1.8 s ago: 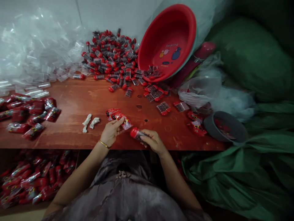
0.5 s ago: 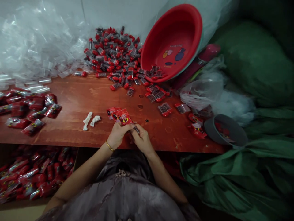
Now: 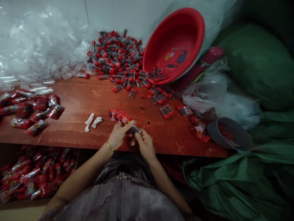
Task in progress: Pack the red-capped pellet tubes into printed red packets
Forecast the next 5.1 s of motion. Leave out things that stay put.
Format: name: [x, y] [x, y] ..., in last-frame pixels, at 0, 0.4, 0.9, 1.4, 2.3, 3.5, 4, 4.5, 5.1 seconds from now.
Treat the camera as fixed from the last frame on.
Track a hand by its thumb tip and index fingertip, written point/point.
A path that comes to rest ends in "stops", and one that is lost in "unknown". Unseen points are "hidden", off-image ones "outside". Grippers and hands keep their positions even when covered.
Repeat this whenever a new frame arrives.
printed red packet: [126, 121] [124, 122] [55, 102] [56, 111] stops
red-capped pellet tube: [166, 112] [166, 112] [165, 111] [147, 113] [147, 113] [147, 113] [147, 113] [139, 124] [142, 133]
printed red packet: hidden hidden hidden hidden hidden [130, 108] [134, 115] [128, 118] [124, 122]
left hand: [136, 122]/[135, 126] [133, 123]/[133, 128] [55, 102]/[71, 104] [118, 119]/[116, 111] [126, 118]/[125, 122] [124, 106]/[120, 98] [133, 113]/[130, 115] [128, 115]/[126, 117] [125, 119]/[123, 121]
right hand: [135, 132]/[133, 131] [127, 128]/[134, 132] [159, 109]/[166, 104] [134, 119]/[134, 114] [128, 115]/[129, 124] [135, 109]/[136, 118] [140, 114]/[136, 116] [150, 125]/[142, 118] [141, 137]/[142, 130]

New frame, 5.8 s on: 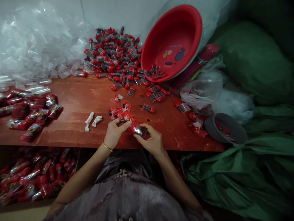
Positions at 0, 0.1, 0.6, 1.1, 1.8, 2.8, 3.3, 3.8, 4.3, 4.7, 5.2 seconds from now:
red-capped pellet tube: [148, 108] [148, 108] [148, 108] [148, 108] [141, 120] [142, 122] [143, 124] [140, 125] [143, 124] [141, 135] [137, 135]
printed red packet: [126, 118] [127, 118] [125, 119] [127, 121] [53, 111] [56, 111] stops
printed red packet: hidden hidden hidden hidden [120, 118] [127, 110] [122, 116] [124, 117] [124, 119] [127, 120] [130, 121]
left hand: [132, 121]/[130, 119] [134, 124]/[131, 122] [134, 121]/[131, 121] [136, 122]/[132, 125] [66, 103]/[69, 104] [132, 114]/[131, 113] [128, 119]/[127, 120] [126, 117]/[122, 119] [126, 119]/[123, 121] [128, 119]/[126, 121] [132, 123]/[129, 125]
right hand: [135, 134]/[138, 127] [137, 132]/[138, 126] [132, 129]/[133, 123] [135, 128]/[134, 130] [139, 118]/[140, 114] [132, 115]/[130, 117] [129, 120]/[129, 128] [136, 125]/[140, 122] [141, 125]/[146, 121] [145, 132]/[140, 136] [141, 134]/[136, 136]

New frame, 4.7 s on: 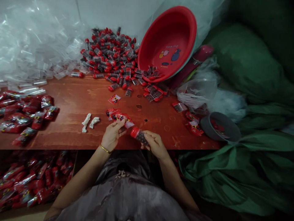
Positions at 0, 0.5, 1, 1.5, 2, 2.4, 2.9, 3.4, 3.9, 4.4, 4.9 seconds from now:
red-capped pellet tube: [139, 136] [135, 136] [134, 132] [132, 127] hidden hidden hidden hidden hidden hidden hidden
printed red packet: [125, 121] [128, 121] [126, 123] [123, 118] [120, 118] [122, 120] [87, 108] [52, 114] stops
red-capped pellet tube: [178, 107] [178, 107] [178, 107] [178, 107] [178, 107] [178, 107] [178, 107] [143, 108] [141, 111] stops
printed red packet: hidden hidden hidden hidden hidden hidden [119, 118] [119, 118] [119, 117] [117, 116] [120, 111]
left hand: [126, 120]/[124, 122] [130, 124]/[127, 126] [134, 126]/[130, 125] [131, 120]/[129, 120] [130, 121]/[130, 123] [135, 121]/[135, 124] [97, 106]/[101, 111] unknown
right hand: [144, 133]/[138, 136] [139, 134]/[134, 137] [138, 130]/[134, 134] [136, 127]/[134, 130] [132, 128]/[131, 132] [132, 127]/[131, 131] [159, 107]/[161, 106] [137, 115]/[140, 109] [123, 116]/[125, 115] [121, 114]/[121, 117] [124, 110]/[124, 117]

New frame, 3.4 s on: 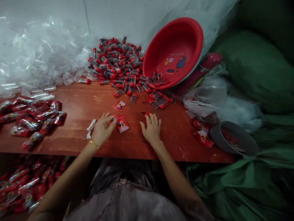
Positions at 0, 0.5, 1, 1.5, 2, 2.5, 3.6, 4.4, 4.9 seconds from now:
red-capped pellet tube: [148, 116] [145, 119] [145, 119] [145, 119] [145, 119] [145, 119] [142, 138] [134, 138] hidden
printed red packet: [123, 125] [123, 124] [121, 124] [124, 118] [125, 119] [123, 121] [133, 126] [124, 128] [128, 128]
right hand: [142, 122]/[145, 117] [127, 123]/[129, 122] [125, 122]/[125, 124] [128, 117]/[128, 124] [129, 116]/[127, 119] [128, 121]/[127, 126] [150, 140]/[145, 138] [140, 139]/[135, 138] [141, 138]/[135, 136]

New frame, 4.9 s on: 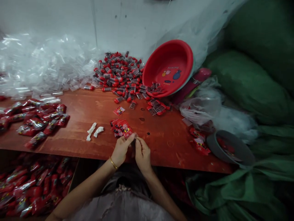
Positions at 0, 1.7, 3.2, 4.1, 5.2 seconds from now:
printed red packet: [126, 131] [64, 120] stops
bunch of red-capped pellet tubes: [157, 107] [153, 107] [148, 124] stops
red-capped pellet tube: hidden hidden [140, 137] [141, 140] [133, 145]
printed red packet: hidden hidden [119, 128] [119, 134] [122, 134]
left hand: [134, 135]/[136, 137] [88, 128]/[89, 124] [123, 135]/[121, 136] [120, 133]/[116, 136] [129, 139]/[126, 137]
right hand: [137, 141]/[133, 139] [150, 104]/[156, 101] [123, 134]/[123, 142] [139, 141]/[142, 139] [132, 149]/[134, 139]

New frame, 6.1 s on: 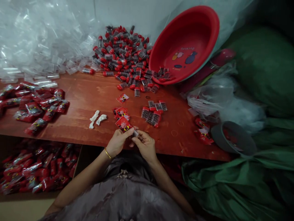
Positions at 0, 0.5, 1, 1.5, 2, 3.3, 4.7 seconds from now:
printed red packet: [125, 126] [79, 110] [63, 115] stops
red-capped pellet tube: hidden hidden hidden hidden [147, 114] [153, 117] [141, 129]
printed red packet: hidden [123, 116] [123, 115] [122, 115] [128, 111] [130, 115] [133, 119]
left hand: [135, 128]/[137, 129] [87, 110]/[91, 111] [124, 124]/[126, 119] [122, 120]/[120, 113] [125, 120]/[123, 114] [133, 115]/[129, 118] [141, 124]/[138, 124]
right hand: [131, 136]/[132, 133] [144, 118]/[152, 111] [125, 115]/[129, 115] [130, 115]/[128, 116] [135, 113]/[132, 116] [148, 118]/[155, 113] [147, 129]/[142, 129]

